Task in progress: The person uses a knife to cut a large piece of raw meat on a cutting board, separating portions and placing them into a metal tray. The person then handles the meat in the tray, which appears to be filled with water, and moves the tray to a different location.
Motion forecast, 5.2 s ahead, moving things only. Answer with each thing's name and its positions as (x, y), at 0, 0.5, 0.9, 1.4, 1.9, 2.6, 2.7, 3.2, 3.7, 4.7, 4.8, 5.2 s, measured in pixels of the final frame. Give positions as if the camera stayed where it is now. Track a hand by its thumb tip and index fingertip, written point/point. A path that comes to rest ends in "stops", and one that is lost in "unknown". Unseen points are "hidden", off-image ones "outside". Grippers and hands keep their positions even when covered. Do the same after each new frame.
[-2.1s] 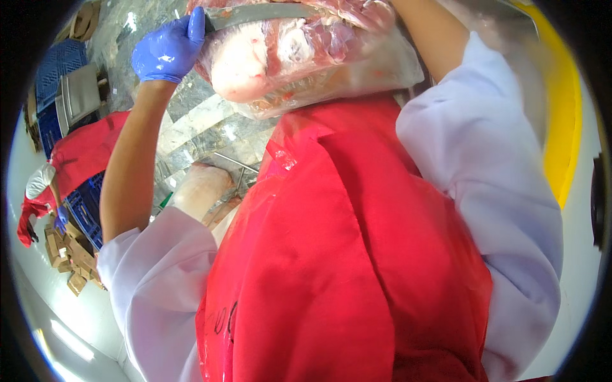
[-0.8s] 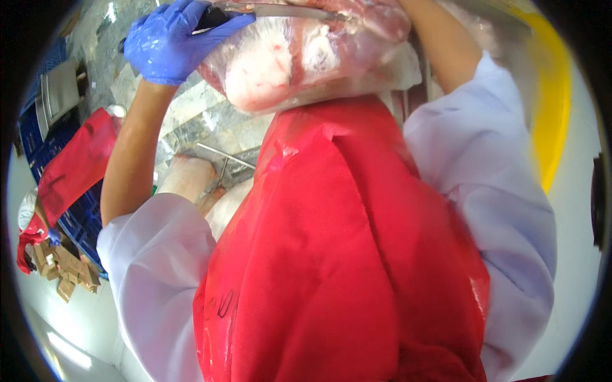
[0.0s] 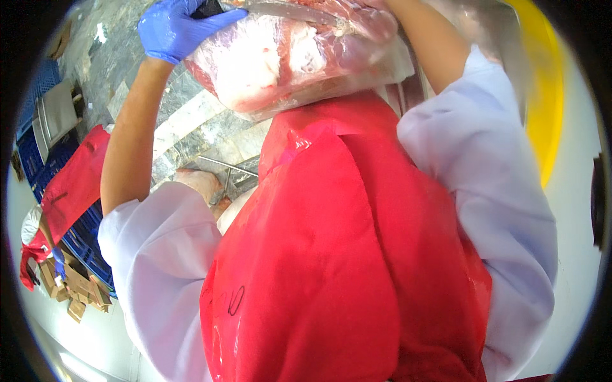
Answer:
black-handled butcher knife: (266, 9) (276, 18) (234, 39) (239, 56) (232, 67) (247, 38) (247, 43) (271, 24) (260, 11) outside outside outside
large piece of raw meat: (292, 46) (295, 45) (293, 32) (289, 23) (302, 24) (302, 24) (302, 24) (304, 41) (291, 36) (298, 14) (294, 17) (323, 18)
left hand: (237, 16)/(210, 8) (253, 23)/(224, 6) (202, 52)/(165, 57) (200, 89)/(174, 93) (197, 91)/(152, 105) (205, 77)/(168, 62) (207, 68)/(171, 58) (256, 43)/(210, 36) (223, 34)/(200, 24) (250, 9)/(209, 9) (254, 5)/(210, 6) (281, 26)/(242, 18)
right hand: outside outside outside outside (386, 70)/(357, 18) (428, 44)/(416, 38) (425, 45)/(416, 40) (370, 49)/(395, 52) (391, 14)/(391, 10) (391, 1)/outside outside outside

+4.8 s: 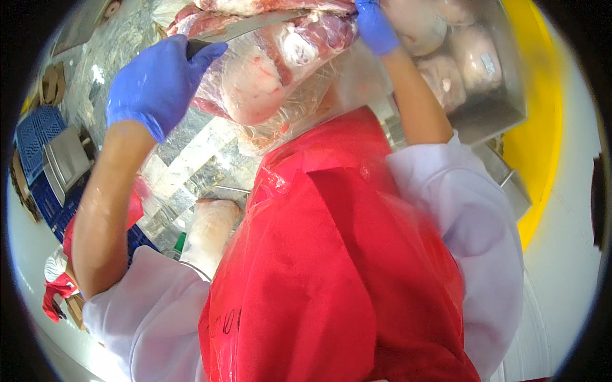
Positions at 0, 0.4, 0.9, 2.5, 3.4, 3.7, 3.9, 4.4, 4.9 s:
black-handled butcher knife: (240, 29) (270, 19) (260, 69) (244, 72) (315, 29) (305, 27) (300, 27) (330, 39) (295, 65)
large piece of raw meat: (272, 42) (298, 38) (258, 51) (265, 40) (267, 41) (262, 39) (257, 42) (258, 44) (245, 55)
left hand: (218, 48)/(180, 56) (242, 70)/(206, 69) (263, 111)/(239, 121) (221, 145)/(197, 154) (275, 95)/(247, 61) (293, 86)/(247, 49) (289, 105)/(252, 57) (323, 106)/(300, 49) (303, 128)/(281, 79)
right hand: outside outside outside (321, 6)/(317, 0) outside outside outside outside outside

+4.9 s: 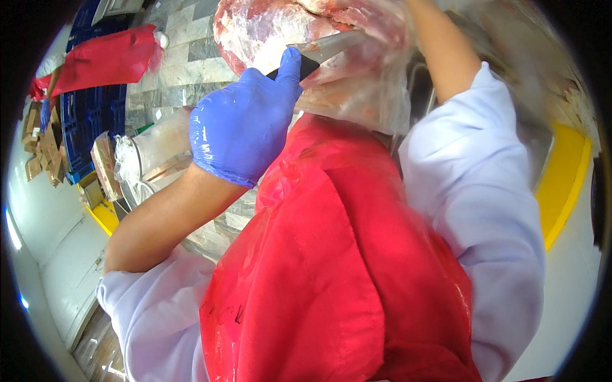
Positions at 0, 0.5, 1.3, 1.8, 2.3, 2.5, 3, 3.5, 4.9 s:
black-handled butcher knife: (318, 52) (306, 55) (312, 48) (304, 48) (302, 42) (303, 42) (303, 39) (300, 48) (254, 40)
large piece of raw meat: (311, 27) (311, 45) (338, 36) (319, 52) (320, 45) (313, 42) (313, 32) (307, 35) (314, 44)
left hand: (288, 94)/(302, 53) (276, 95)/(282, 66) (293, 58)/(297, 40) (269, 77)/(282, 50) (267, 71)/(280, 45) (266, 69)/(279, 43) (265, 70)/(275, 45) (262, 86)/(266, 56) (211, 92)/(207, 64)
right hand: outside outside outside outside outside outside (388, 34)/(401, 32) (385, 28)/(390, 28) (352, 32)/(360, 30)

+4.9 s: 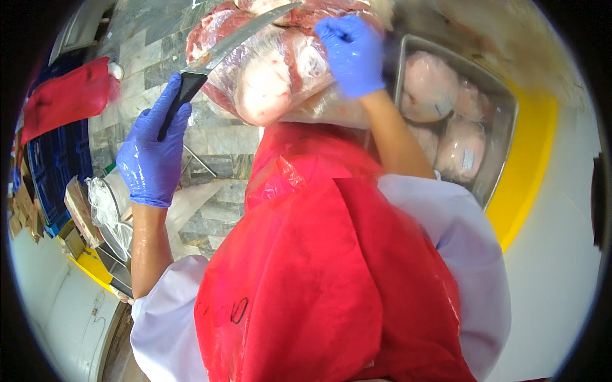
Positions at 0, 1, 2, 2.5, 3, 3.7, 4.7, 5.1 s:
black-handled butcher knife: (222, 49) (211, 63) (245, 62) (299, 63) (283, 71) (242, 44) (247, 71) (226, 72)
large piece of raw meat: (282, 46) (278, 43) (284, 49) (282, 40) (270, 38) (284, 14) (301, 18) (309, 20)
left hand: (182, 110)/(175, 80) (175, 124)/(164, 101) (200, 109)/(205, 66) (266, 128)/(271, 70) (267, 133)/(262, 91) (214, 87)/(213, 44) (237, 111)/(225, 87) (217, 120)/(205, 84)
right hand: (318, 30)/(325, 27) (334, 34)/(315, 29) (316, 9)/(317, 11) (319, 4)/(318, 6) outside/(318, 3) outside outside outside

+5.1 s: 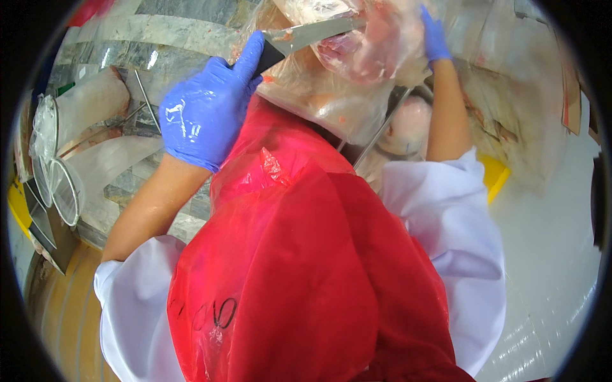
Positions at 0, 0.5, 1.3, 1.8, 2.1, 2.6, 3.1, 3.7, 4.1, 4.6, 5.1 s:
black-handled butcher knife: (297, 38) (323, 24) (308, 20) (329, 88) (305, 84) (286, 80) (238, 29) outside outside outside outside
large piece of raw meat: (354, 27) (369, 35) (354, 43) (348, 22) (346, 22) (339, 20) (353, 35) (356, 30) (347, 27) (353, 29) (356, 22)
left hand: (249, 80)/(268, 36) (250, 66)/(290, 17) (266, 36)/(254, 25) (299, 101)/(280, 89) (272, 96)/(254, 84) (255, 94)/(240, 84) (178, 53)/(184, 25) outside outside outside outside
right hand: (421, 14)/(418, 7) (428, 20)/(423, 15) (427, 24)/(424, 8) (436, 8)/(443, 0) (365, 34)/(376, 18) (375, 25)/(377, 20) (395, 21)/(400, 31) (393, 24)/(397, 31) (386, 24)/(394, 28) (383, 25)/(391, 26) (386, 26)/(389, 26)

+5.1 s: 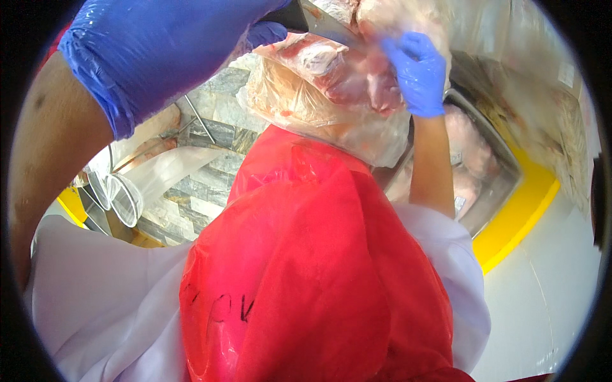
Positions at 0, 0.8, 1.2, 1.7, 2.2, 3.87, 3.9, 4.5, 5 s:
black-handled butcher knife: (318, 23) (327, 52) (317, 65) (313, 68) (302, 71) (302, 95) (302, 98) (299, 116) (296, 112)
large piece of raw meat: (354, 46) (352, 49) (358, 57) (364, 56) (372, 36) (356, 54) (348, 64) (334, 59) (324, 43)
left hand: (257, 31)/(261, 6) (279, 88)/(282, 50) (281, 98)/(281, 66) (288, 96)/(284, 66) (289, 100)/(274, 76) (287, 134)/(268, 119) (287, 136)/(268, 121) (274, 162)/(267, 151) (265, 152)/(260, 142)
right hand: (384, 45)/(389, 43) (427, 15)/(408, 12) outside outside outside (451, 20)/(448, 11) (456, 23)/(457, 11) (375, 58)/(385, 46) (370, 41)/(377, 32)

